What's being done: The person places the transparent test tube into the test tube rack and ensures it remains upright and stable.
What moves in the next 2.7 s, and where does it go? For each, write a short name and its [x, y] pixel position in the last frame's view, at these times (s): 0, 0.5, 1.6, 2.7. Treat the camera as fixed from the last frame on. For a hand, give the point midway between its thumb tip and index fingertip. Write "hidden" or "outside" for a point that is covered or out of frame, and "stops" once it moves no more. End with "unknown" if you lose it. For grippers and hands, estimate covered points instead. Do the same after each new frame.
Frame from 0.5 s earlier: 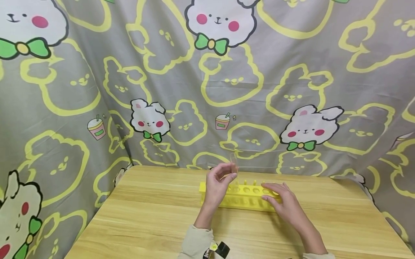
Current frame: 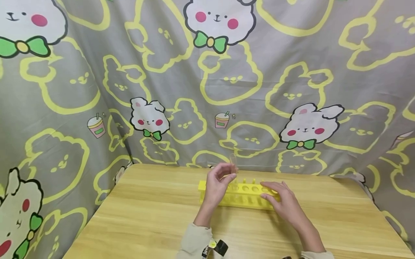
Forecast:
transparent test tube: [233, 170] [234, 172] [237, 176] [238, 179]

